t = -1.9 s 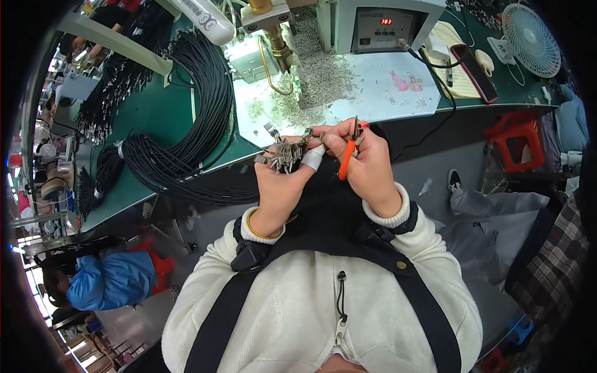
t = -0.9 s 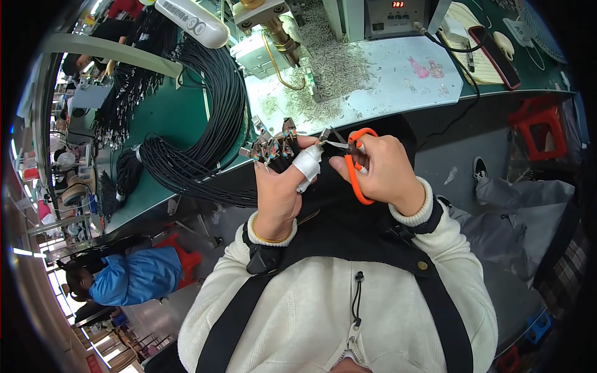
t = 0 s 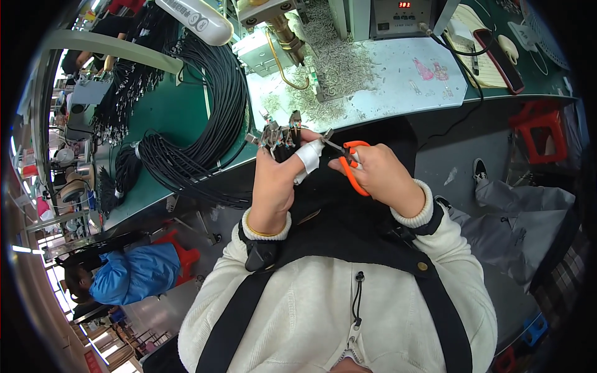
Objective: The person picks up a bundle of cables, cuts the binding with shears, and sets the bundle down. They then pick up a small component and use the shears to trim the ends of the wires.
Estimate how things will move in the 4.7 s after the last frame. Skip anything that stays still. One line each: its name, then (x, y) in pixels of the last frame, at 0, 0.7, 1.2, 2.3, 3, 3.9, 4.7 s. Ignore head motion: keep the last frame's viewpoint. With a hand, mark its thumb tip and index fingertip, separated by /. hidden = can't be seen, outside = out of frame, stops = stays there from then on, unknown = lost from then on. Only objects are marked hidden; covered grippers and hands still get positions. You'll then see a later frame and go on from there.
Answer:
orange-handled shears: (351, 160) (341, 72) (333, 71) (337, 75) (359, 133) (319, 161) (323, 158)
bundle of black cables with metal connectors: (280, 142) (281, 100) (279, 96) (277, 97) (276, 148) (288, 155) (288, 154)
left hand: (312, 147)/(310, 136) (298, 88)/(299, 85) (299, 87)/(300, 86) (300, 90)/(303, 88) (301, 148)/(308, 141) (307, 161)/(306, 141) (304, 157)/(299, 144)
right hand: (335, 169)/(359, 167) (324, 71)/(330, 81) (316, 74)/(324, 84) (318, 81)/(325, 86) (333, 136)/(332, 135) (313, 158)/(313, 132) (316, 165)/(311, 147)

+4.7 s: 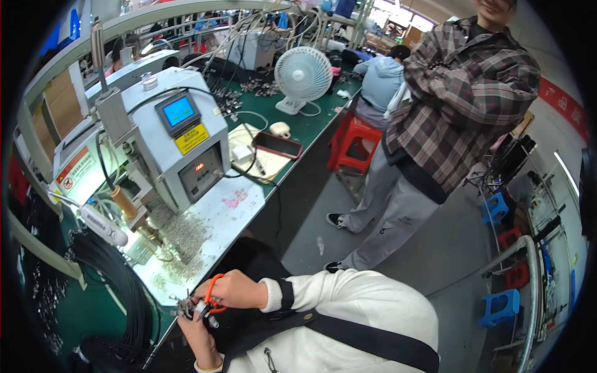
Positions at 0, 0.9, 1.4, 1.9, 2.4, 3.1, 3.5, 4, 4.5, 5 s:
orange-handled shears: (211, 297) (228, 278) (229, 287) (231, 291) (227, 278) (226, 299) (224, 300) (210, 249) (182, 240) (183, 241)
bundle of black cables with metal connectors: (189, 308) (183, 303) (181, 315) (186, 311) (184, 310) (180, 313) (177, 310) (164, 275) (158, 271) (158, 271)
left hand: (201, 305)/(193, 299) (199, 298)/(194, 293) (202, 305)/(194, 298) (208, 300)/(202, 297) (205, 300)/(200, 296) (200, 301)/(195, 296) (197, 299)/(193, 295) (174, 266)/(174, 261) (168, 259)/(169, 257) (169, 259)/(169, 259)
right hand: (210, 304)/(198, 293) (209, 286)/(204, 283) (213, 292)/(205, 288) (213, 290)/(210, 287) (210, 288)/(208, 287) (218, 310)/(224, 297) (216, 307)/(230, 299) (196, 257)/(204, 265) (173, 246)/(180, 252) (175, 246)/(179, 251)

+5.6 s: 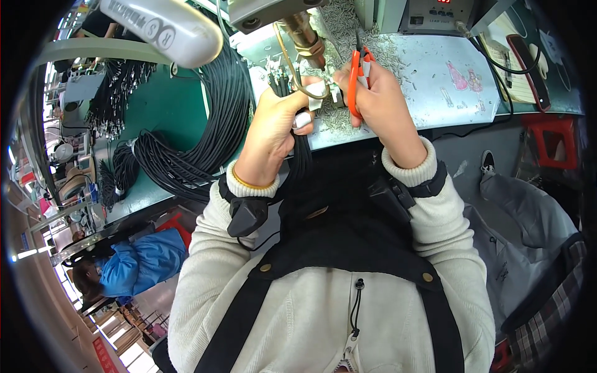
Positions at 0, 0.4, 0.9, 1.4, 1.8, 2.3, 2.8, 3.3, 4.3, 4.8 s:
orange-handled shears: (358, 75) (376, 118) (369, 189) (376, 155) (365, 164) (366, 176) (347, 172) (373, 83) (354, 79) (381, 114)
bundle of black cables with metal connectors: (285, 95) (283, 141) (272, 166) (285, 178) (307, 174) (282, 163) (281, 150) (290, 100) (285, 95) (271, 135)
left hand: (315, 88)/(318, 86) (317, 140)/(322, 126) (315, 164)/(311, 156) (322, 168)/(318, 155) (331, 166)/(326, 148) (323, 163)/(321, 151) (319, 153)/(319, 142) (316, 88)/(318, 83) (316, 89)/(310, 86) (308, 139)/(319, 126)
right hand: (336, 76)/(343, 85) (348, 119)/(353, 118) (340, 161)/(341, 145) (339, 159)/(337, 152) (342, 153)/(346, 150) (344, 175)/(360, 171) (332, 173)/(356, 178) (356, 79)/(359, 92) (339, 81)/(340, 82) (359, 111)/(363, 115)

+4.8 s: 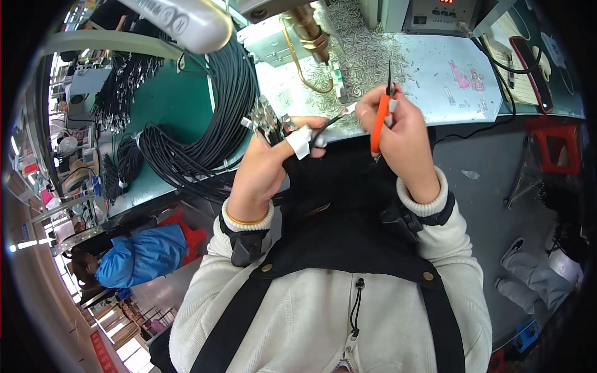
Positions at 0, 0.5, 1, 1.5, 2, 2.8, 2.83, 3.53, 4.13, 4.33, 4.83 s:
orange-handled shears: (383, 110) (363, 143) (371, 164) (371, 162) (374, 171) (349, 168) (349, 168) (366, 74) (356, 73) (356, 74) (375, 98)
bundle of black cables with metal connectors: (274, 128) (285, 157) (280, 161) (287, 157) (279, 161) (270, 151) (270, 151) (292, 92) (289, 93) (288, 92) (278, 111)
left hand: (311, 133)/(322, 120) (319, 165)/(325, 154) (319, 168)/(318, 153) (325, 164)/(324, 149) (324, 163)/(322, 151) (317, 155)/(313, 141) (316, 154)/(313, 140) (317, 81)/(318, 79) (317, 89)/(307, 81) (316, 88)/(308, 81) (307, 110)/(318, 104)
right hand: (362, 107)/(366, 111) (342, 147)/(341, 139) (344, 160)/(343, 152) (344, 156)/(344, 145) (348, 155)/(346, 149) (333, 175)/(361, 174) (333, 174)/(361, 174) (350, 76)/(355, 89) (340, 75)/(343, 82) (340, 76)/(342, 82) (350, 95)/(355, 104)

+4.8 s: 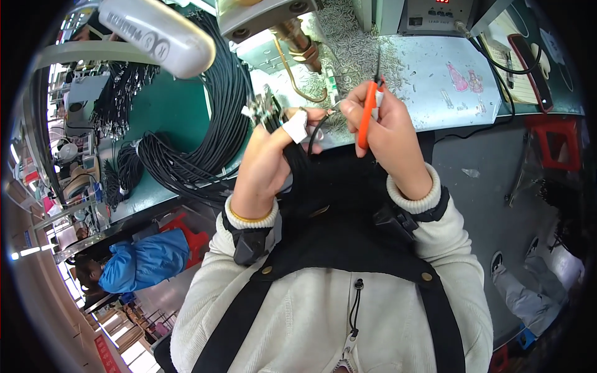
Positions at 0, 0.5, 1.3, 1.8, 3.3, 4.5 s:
orange-handled shears: (371, 104) (361, 134) (376, 166) (369, 168) (350, 175) (357, 80)
bundle of black cables with metal connectors: (274, 119) (300, 163) (295, 177) (296, 173) (279, 160) (287, 100)
left hand: (304, 118)/(315, 111) (335, 180)/(339, 163) (324, 171)/(317, 160) (332, 170)/(321, 151) (321, 162)/(318, 149) (314, 91)/(312, 88)
right hand: (347, 102)/(351, 111) (334, 141)/(334, 136) (340, 162)/(340, 147) (347, 154)/(346, 147) (335, 176)/(358, 178) (338, 80)/(341, 84)

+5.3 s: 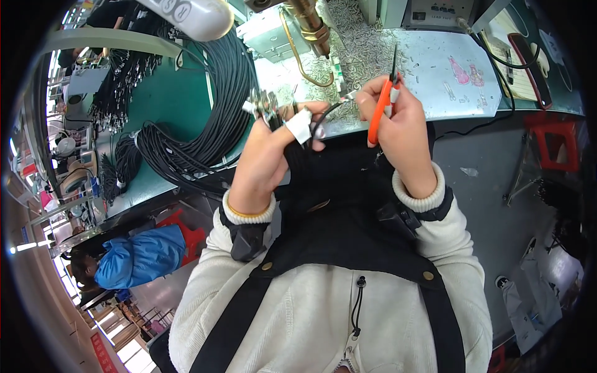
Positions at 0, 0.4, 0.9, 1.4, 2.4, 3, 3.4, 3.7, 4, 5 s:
orange-handled shears: (386, 101) (378, 127) (360, 180) (364, 173) (350, 163) (375, 76) (362, 67) (362, 67) (363, 67) (385, 145)
bundle of black cables with metal connectors: (276, 115) (284, 145) (276, 146) (293, 156) (276, 140) (294, 89) (291, 85) (291, 85) (289, 85) (293, 145)
left hand: (316, 117)/(322, 106) (324, 153)/(326, 139) (321, 149)/(317, 138) (328, 156)/(326, 142) (321, 145)/(321, 133) (319, 78)/(321, 75) (316, 78)/(318, 78) (317, 78)/(315, 79) (317, 80)/(318, 80) (329, 162)/(334, 151)
right hand: (361, 94)/(363, 98) (341, 132)/(345, 128) (346, 143)/(340, 132) (351, 147)/(345, 139) (337, 165)/(361, 168) (357, 72)/(359, 79) (344, 69)/(346, 75) (345, 70)/(345, 74) (346, 72)/(347, 76) (358, 150)/(357, 137)

